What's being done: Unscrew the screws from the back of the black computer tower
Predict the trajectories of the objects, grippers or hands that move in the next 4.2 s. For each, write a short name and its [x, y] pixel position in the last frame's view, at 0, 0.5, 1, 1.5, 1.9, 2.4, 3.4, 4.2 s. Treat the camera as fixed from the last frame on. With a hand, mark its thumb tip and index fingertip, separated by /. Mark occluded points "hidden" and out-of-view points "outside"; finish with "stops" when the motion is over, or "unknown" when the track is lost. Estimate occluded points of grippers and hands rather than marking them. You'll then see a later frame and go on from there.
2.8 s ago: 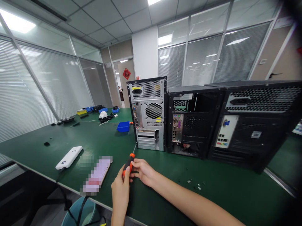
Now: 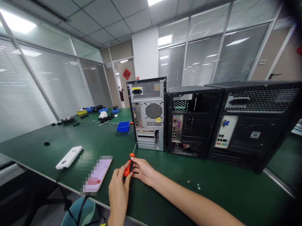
left hand: [129, 172]/[128, 163] [128, 174]/[131, 163] [126, 175]/[132, 166] [126, 176]/[135, 168] [129, 175]/[135, 167] [130, 169]/[125, 169] [132, 169]/[129, 170] [135, 169]/[130, 168]

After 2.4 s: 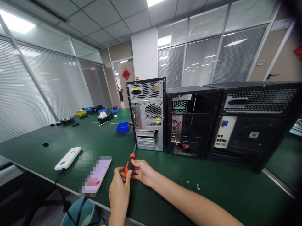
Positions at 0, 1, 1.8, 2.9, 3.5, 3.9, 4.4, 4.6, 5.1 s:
left hand: [129, 170]/[125, 170] [132, 169]/[128, 171] [134, 170]/[129, 168] [132, 172]/[127, 169] [130, 175]/[131, 171] [130, 175]/[131, 171] [130, 176]/[132, 173] [130, 176]/[133, 172] [130, 175]/[133, 166]

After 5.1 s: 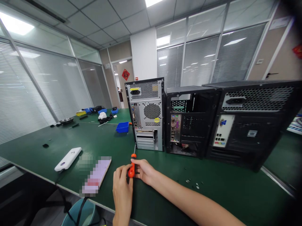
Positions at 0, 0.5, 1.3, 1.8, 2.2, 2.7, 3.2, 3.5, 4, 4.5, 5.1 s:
left hand: [129, 175]/[132, 165] [132, 169]/[124, 168] [130, 170]/[128, 171] [132, 170]/[128, 170] [133, 171]/[129, 170] [134, 171]/[129, 168] [133, 173]/[129, 167] [132, 173]/[129, 166] [129, 175]/[128, 167] stops

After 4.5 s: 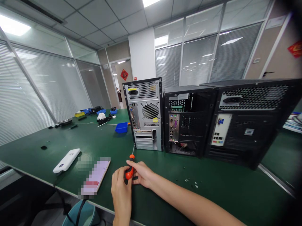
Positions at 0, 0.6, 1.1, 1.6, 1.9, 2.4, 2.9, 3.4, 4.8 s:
left hand: [127, 176]/[129, 168] [127, 177]/[129, 167] [128, 174]/[127, 167] [132, 170]/[124, 167] [130, 170]/[125, 171] [129, 171]/[125, 171] [130, 171]/[125, 170] [132, 172]/[125, 169] [126, 177]/[127, 166]
right hand: [127, 161]/[128, 169] [129, 163]/[128, 169] [131, 163]/[129, 166] [130, 162]/[128, 166] [131, 162]/[129, 165] [132, 163]/[129, 166] [132, 163]/[129, 166] [133, 162]/[131, 165] [127, 159]/[127, 169]

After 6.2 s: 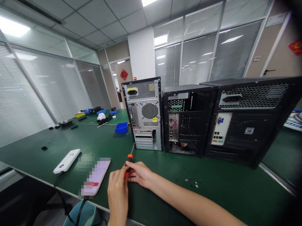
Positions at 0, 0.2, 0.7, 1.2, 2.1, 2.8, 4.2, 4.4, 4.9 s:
left hand: [125, 176]/[128, 167] [125, 175]/[129, 167] [125, 175]/[130, 167] [127, 174]/[131, 166] [124, 170]/[121, 169] [124, 170]/[122, 169] [125, 172]/[121, 166] stops
right hand: [125, 161]/[125, 168] [125, 161]/[125, 168] [127, 160]/[126, 167] [129, 162]/[127, 166] [130, 163]/[127, 166] [128, 164]/[127, 166] [131, 164]/[127, 166] [131, 162]/[127, 166] [129, 160]/[126, 166]

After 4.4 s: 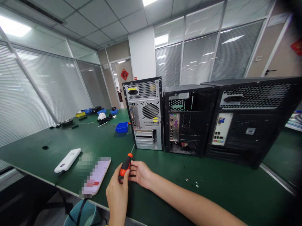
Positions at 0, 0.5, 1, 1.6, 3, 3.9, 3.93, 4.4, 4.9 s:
left hand: [126, 171]/[122, 165] [126, 174]/[122, 165] [125, 174]/[123, 164] [124, 174]/[125, 165] [121, 174]/[127, 166] [121, 176]/[133, 166] [121, 176]/[132, 166] [129, 175]/[132, 166] [123, 170]/[118, 165]

